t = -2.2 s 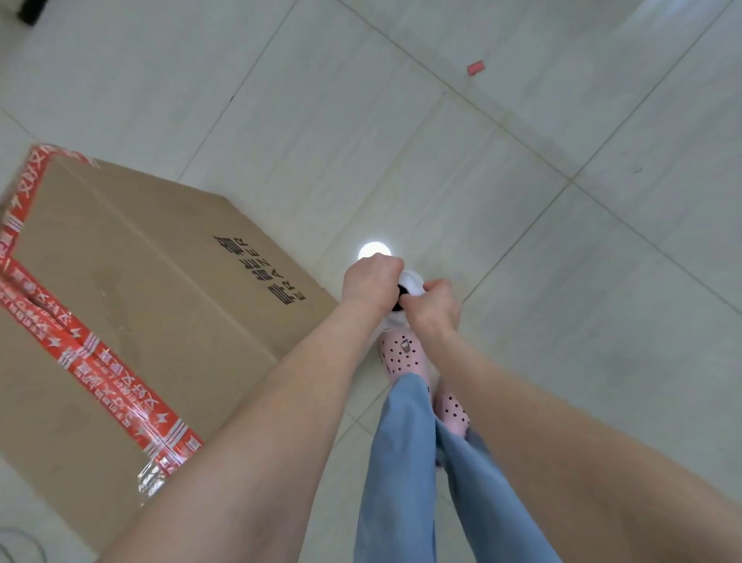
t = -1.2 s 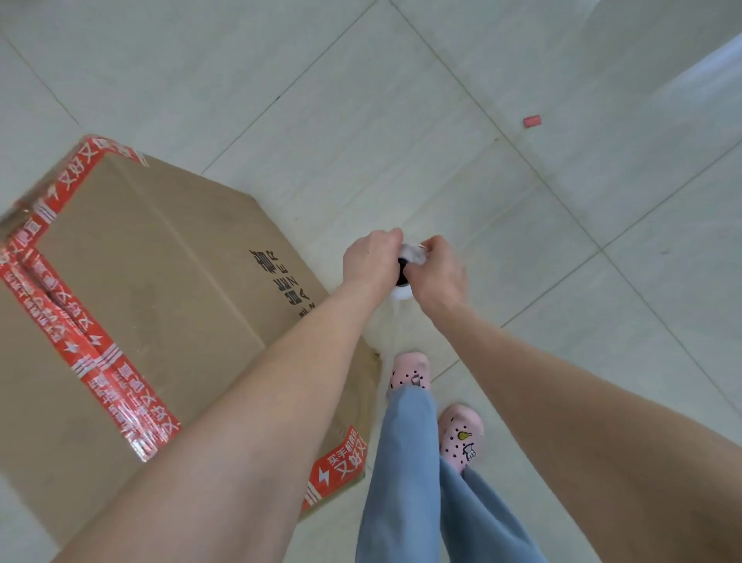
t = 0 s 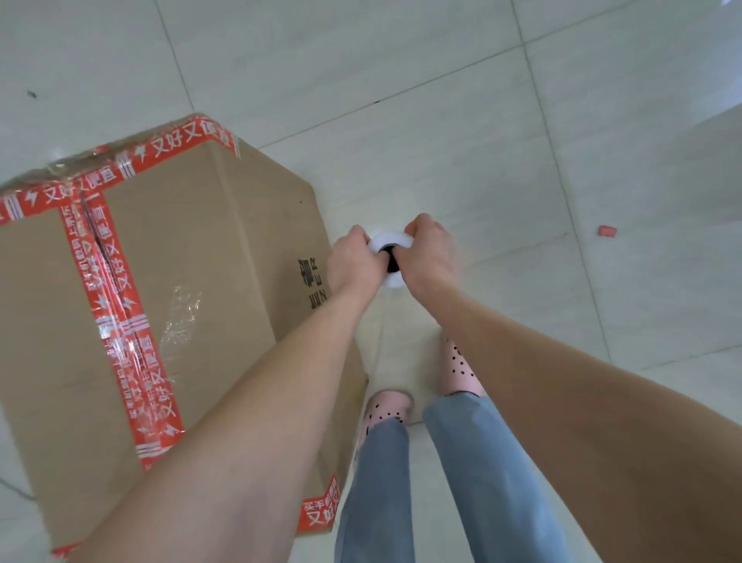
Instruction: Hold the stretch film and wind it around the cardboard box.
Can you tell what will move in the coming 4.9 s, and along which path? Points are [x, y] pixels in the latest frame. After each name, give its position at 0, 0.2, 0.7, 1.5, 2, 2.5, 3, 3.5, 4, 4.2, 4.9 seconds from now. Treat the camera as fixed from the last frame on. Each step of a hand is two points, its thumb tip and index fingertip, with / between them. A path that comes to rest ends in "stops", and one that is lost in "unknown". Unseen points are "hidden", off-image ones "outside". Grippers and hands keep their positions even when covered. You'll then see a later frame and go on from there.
roll of clear stretch film: [391, 255] [377, 236] [381, 232] [333, 178] [331, 163] [315, 120] [304, 108] [274, 77] [260, 73] [241, 73] [238, 71]
left hand: [374, 254]/[369, 250] [366, 239]/[353, 238] [365, 224]/[373, 201] [321, 181]/[311, 184] [310, 150]/[317, 150] [305, 120]/[290, 127] [281, 96]/[292, 98] [263, 78]/[250, 86] [240, 74]/[251, 77] [224, 77]/[232, 80] [216, 58]/[229, 60]
right hand: [406, 243]/[410, 231] [391, 233]/[401, 225] [387, 227]/[394, 218] [341, 176]/[354, 159] [340, 161]/[343, 147] [320, 110]/[316, 99] [313, 99]/[304, 102] [277, 68]/[282, 53] [270, 73]/[265, 68] [251, 70]/[249, 67] [239, 63]/[234, 67]

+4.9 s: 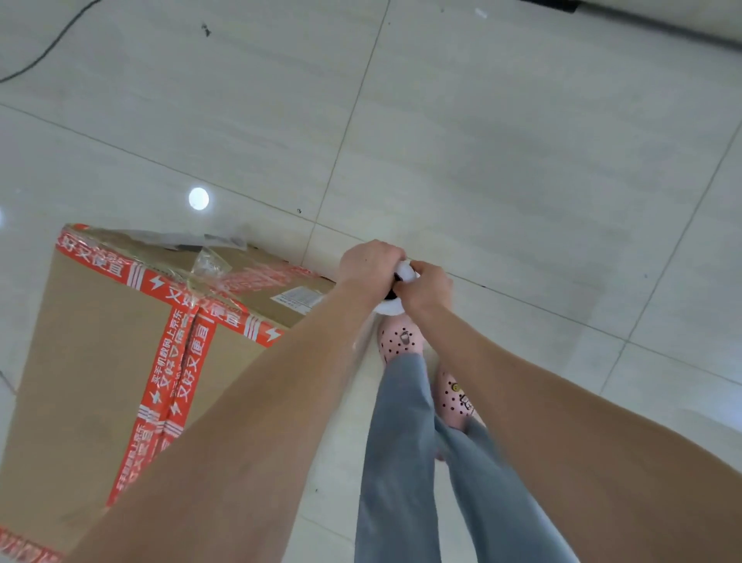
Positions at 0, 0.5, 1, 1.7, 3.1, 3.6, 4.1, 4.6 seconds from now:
roll of clear stretch film: [397, 287] [371, 236] [374, 219] [343, 192] [277, 136] [244, 130] [210, 145] [169, 145]
left hand: [387, 267]/[395, 263] [358, 235]/[349, 240] [358, 208]/[359, 212] [331, 180]/[339, 158] [259, 136]/[262, 129] [225, 133]/[226, 132] [194, 146]/[189, 141] [159, 153]/[154, 158]
right hand: [402, 285]/[396, 278] [379, 225]/[389, 205] [388, 215]/[375, 206] [352, 190]/[343, 187] [277, 127]/[276, 129] [245, 113]/[241, 117] [208, 135]/[209, 132] [164, 124]/[164, 126]

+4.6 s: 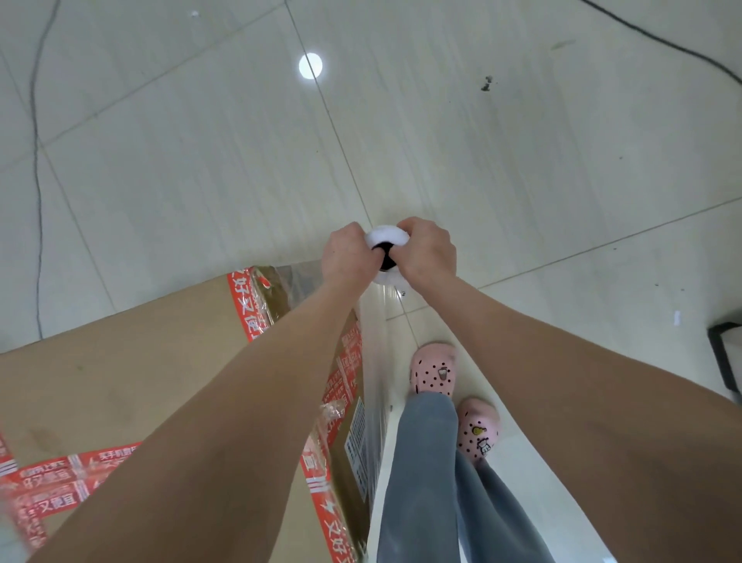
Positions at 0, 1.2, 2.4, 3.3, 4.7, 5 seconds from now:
roll of clear stretch film: [386, 254] [334, 207] [274, 176] [221, 171] [150, 147] [130, 152]
left hand: [371, 247]/[363, 245] [319, 207]/[311, 200] [260, 181]/[249, 186] [206, 173]/[205, 187] [137, 160]/[141, 152] [117, 164]/[119, 167]
right hand: [401, 247]/[397, 235] [337, 201]/[346, 190] [274, 176]/[294, 159] [221, 163]/[236, 149] [151, 140]/[153, 148] [125, 139]/[124, 143]

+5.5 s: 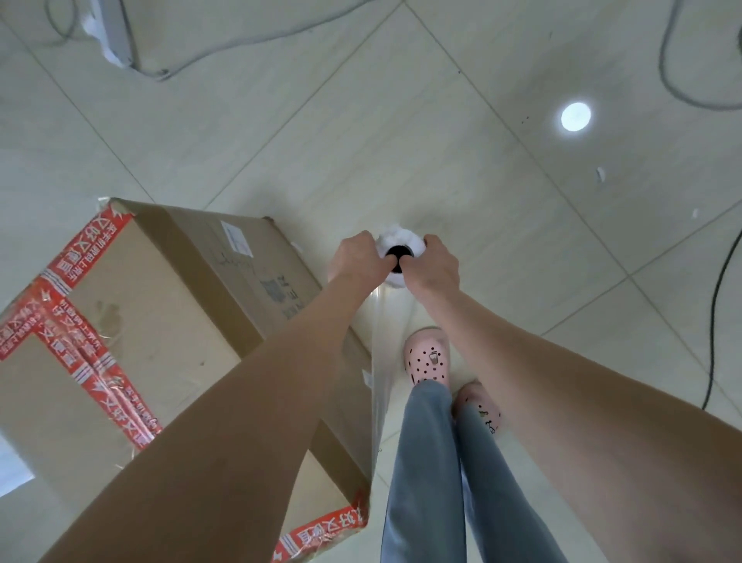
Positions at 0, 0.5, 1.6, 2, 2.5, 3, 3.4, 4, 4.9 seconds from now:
roll of clear stretch film: [399, 257] [381, 242] [291, 190] [299, 184] [251, 148] [234, 138] [188, 124] [167, 124] [128, 125]
left hand: [386, 256]/[374, 257] [364, 230]/[366, 225] [278, 193]/[269, 199] [278, 177]/[284, 165] [238, 154]/[232, 160] [211, 133]/[219, 130] [174, 130]/[168, 133] [147, 129]/[146, 127] [114, 133]/[112, 133]
right hand: [409, 255]/[414, 248] [388, 232]/[391, 218] [299, 176]/[297, 165] [297, 172]/[293, 168] [251, 140]/[263, 117] [231, 125]/[234, 117] [191, 101]/[187, 95] [158, 104]/[155, 103] [125, 110]/[123, 111]

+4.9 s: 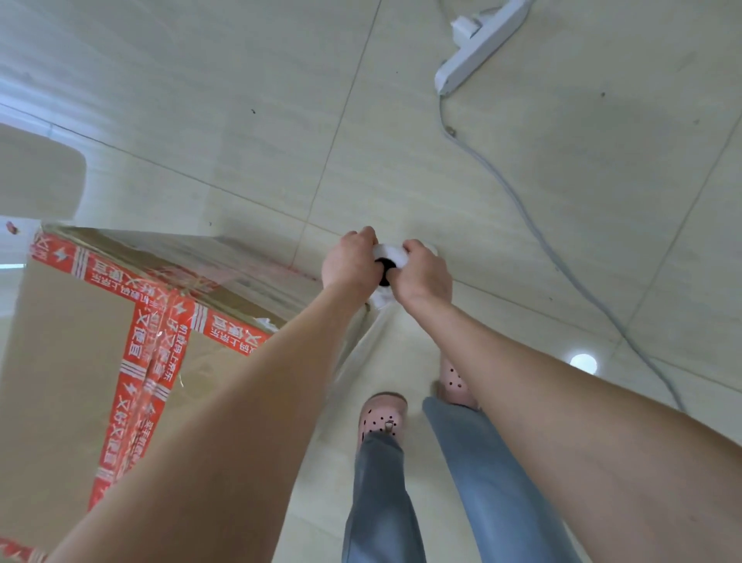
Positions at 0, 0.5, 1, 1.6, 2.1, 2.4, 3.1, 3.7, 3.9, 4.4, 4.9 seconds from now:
roll of clear stretch film: [386, 270] [347, 218] [343, 191] [283, 163] [245, 141] [207, 145] [196, 141] [138, 135] [147, 131] [108, 120] [74, 149]
left hand: [371, 258]/[370, 247] [338, 215]/[324, 214] [327, 183]/[322, 180] [268, 161]/[265, 151] [230, 147]/[221, 147] [198, 151]/[195, 171] [175, 145]/[183, 142] [135, 146]/[130, 161] [129, 132]/[126, 127] [97, 130]/[99, 137] [70, 159]/[70, 169]
right hand: [400, 269]/[397, 258] [363, 211]/[366, 209] [352, 184]/[348, 171] [293, 156]/[288, 152] [246, 127]/[241, 124] [205, 133]/[217, 125] [195, 128]/[190, 133] [142, 127]/[150, 120] [145, 115]/[147, 121] [99, 101]/[96, 107] [67, 136]/[80, 140]

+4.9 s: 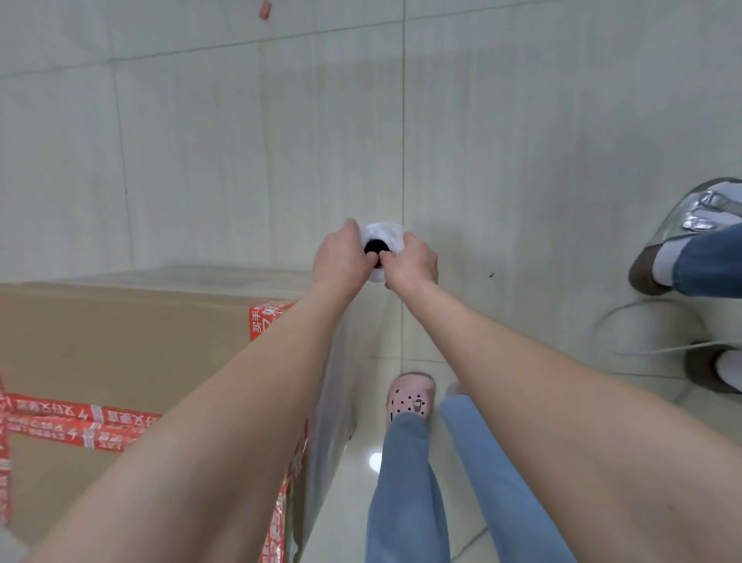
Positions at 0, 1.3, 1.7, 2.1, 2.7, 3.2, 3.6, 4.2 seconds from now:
roll of clear stretch film: [377, 250] [336, 176] [315, 169] [272, 136] [241, 118] [219, 118] [205, 104] [142, 113]
left hand: [365, 251]/[355, 241] [321, 170]/[328, 150] [293, 164]/[298, 157] [264, 143]/[256, 154] [230, 126]/[231, 129] [216, 130]/[210, 142] [185, 107]/[186, 105] [133, 118]/[131, 118]
right hand: [388, 252]/[390, 246] [345, 177]/[340, 173] [319, 158]/[322, 142] [274, 132]/[288, 120] [244, 99]/[236, 89] [221, 100]/[221, 108] [204, 88]/[202, 94] [140, 99]/[148, 103]

